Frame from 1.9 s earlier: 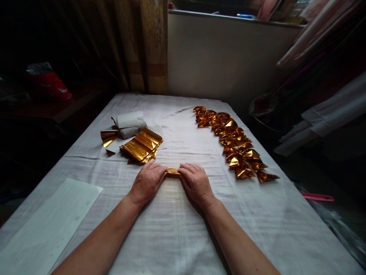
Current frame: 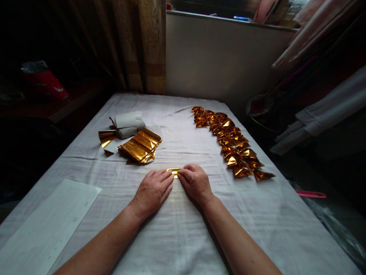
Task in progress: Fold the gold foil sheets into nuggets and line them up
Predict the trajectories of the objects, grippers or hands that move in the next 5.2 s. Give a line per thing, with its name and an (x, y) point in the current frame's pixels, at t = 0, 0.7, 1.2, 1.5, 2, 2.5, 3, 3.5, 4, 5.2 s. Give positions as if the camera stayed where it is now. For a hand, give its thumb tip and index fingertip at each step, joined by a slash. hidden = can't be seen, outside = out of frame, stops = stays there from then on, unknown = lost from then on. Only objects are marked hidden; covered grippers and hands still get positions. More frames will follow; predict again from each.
folded gold foil nugget: (174, 173) (174, 173) (173, 173) (173, 173) (172, 173) (175, 172) (179, 168) (180, 159) (176, 151) (176, 150)
left hand: (172, 185)/(176, 177) (169, 187)/(171, 173) (165, 184)/(166, 170) (169, 187)/(173, 176) (168, 177)/(167, 167) (168, 174)/(166, 171) (174, 164)/(173, 169) (175, 160)/(175, 158) (170, 150)/(170, 150) (169, 148)/(170, 151)
right hand: (179, 173)/(178, 175) (179, 174)/(178, 174) (179, 173)/(178, 175) (179, 174)/(178, 176) (179, 173)/(179, 173) (182, 173)/(183, 170) (186, 168)/(185, 169) (188, 160)/(184, 159) (182, 149)/(179, 146) (184, 148)/(181, 149)

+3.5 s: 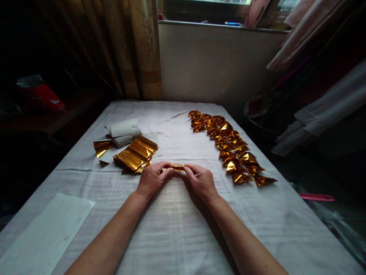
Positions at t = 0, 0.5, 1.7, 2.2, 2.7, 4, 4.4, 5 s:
folded gold foil nugget: (177, 167) (174, 158) (173, 158) (172, 158) (171, 160) (198, 133) stops
left hand: (171, 169)/(172, 166) (167, 157)/(167, 158) (165, 155)/(167, 158) (163, 156)/(164, 161) (164, 155)/(165, 161) stops
right hand: (185, 167)/(181, 167) (180, 156)/(177, 153) (182, 155)/(178, 155) (179, 156)/(175, 157) (179, 155)/(175, 158) (206, 134)/(209, 138) (209, 132)/(212, 134) (199, 143)/(200, 141)

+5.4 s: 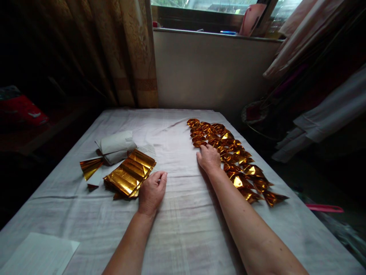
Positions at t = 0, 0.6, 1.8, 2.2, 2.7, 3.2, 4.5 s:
gold foil sheet: (130, 172) (130, 172) (132, 166) (145, 163) (172, 183) (179, 185) (178, 184)
right hand: (198, 153)/(200, 148) (194, 153)/(195, 148) (188, 189)/(183, 181) (191, 184)/(189, 168) (191, 183)/(189, 184) (199, 186)/(193, 173) (188, 179)/(187, 182)

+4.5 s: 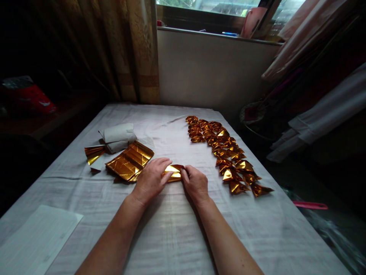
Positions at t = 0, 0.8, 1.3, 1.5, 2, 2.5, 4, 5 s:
gold foil sheet: (173, 172) (170, 179) (169, 179) (170, 180) (170, 181) (170, 182) (173, 184) (172, 179)
left hand: (171, 172)/(173, 164) (180, 204)/(180, 184) (181, 205)/(180, 184) (181, 204)/(180, 184) (165, 206)/(169, 190) (164, 206)/(169, 191) (163, 188)/(160, 190) (164, 184)/(163, 187)
right hand: (182, 169)/(182, 173) (182, 175)/(182, 181) (183, 177)/(182, 175) (184, 177)/(183, 171) (186, 179)/(183, 180) (179, 185)/(180, 188) (191, 185)/(187, 185) (186, 188)/(184, 185)

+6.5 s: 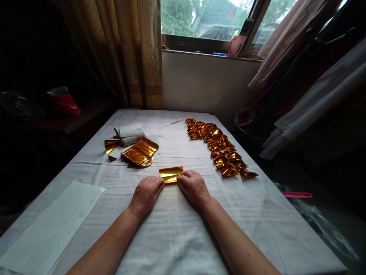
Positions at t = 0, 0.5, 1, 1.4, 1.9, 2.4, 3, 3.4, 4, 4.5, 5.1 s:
gold foil sheet: (171, 175) (172, 182) (173, 182) (172, 181) (172, 180) (172, 181) (172, 180) (169, 180) (169, 180) (173, 177) (178, 159)
left hand: (163, 183)/(163, 186) (164, 188)/(163, 189) (164, 184)/(163, 185) (172, 193)/(175, 189) (172, 194)/(175, 188) (162, 194)/(166, 190) (170, 198)/(172, 189) (166, 194)/(168, 189) (165, 194)/(168, 188) (163, 191)/(168, 182) (163, 166)/(161, 158)
right hand: (177, 182)/(175, 181) (181, 186)/(180, 188) (182, 184)/(182, 185) (182, 184)/(183, 185) (177, 184)/(182, 183) (184, 183)/(184, 186) (183, 183)/(184, 181) (182, 185)/(181, 177) (182, 184)/(180, 177) (187, 173)/(183, 173) (187, 155)/(186, 153)

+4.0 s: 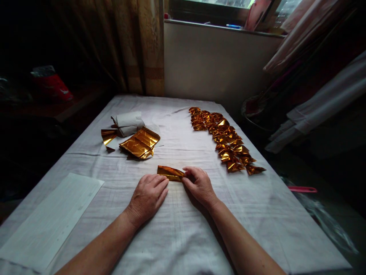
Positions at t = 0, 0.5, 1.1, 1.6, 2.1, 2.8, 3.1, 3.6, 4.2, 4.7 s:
gold foil sheet: (170, 173) (175, 171) (181, 152) (179, 152) (179, 150) (179, 151) (179, 150) (179, 151) (182, 140) (177, 142)
left hand: (166, 188)/(169, 182) (164, 186)/(170, 176) (164, 159)/(162, 150) (169, 149)/(167, 140) (169, 150)/(173, 147) unknown
right hand: (185, 178)/(182, 171) (190, 167)/(186, 167) (191, 148)/(189, 146) (189, 147)/(187, 143) (189, 148)/(187, 143) (189, 147)/(188, 142) (190, 147)/(188, 142) (190, 146)/(189, 142) (192, 142)/(195, 136) (180, 147)/(180, 137)

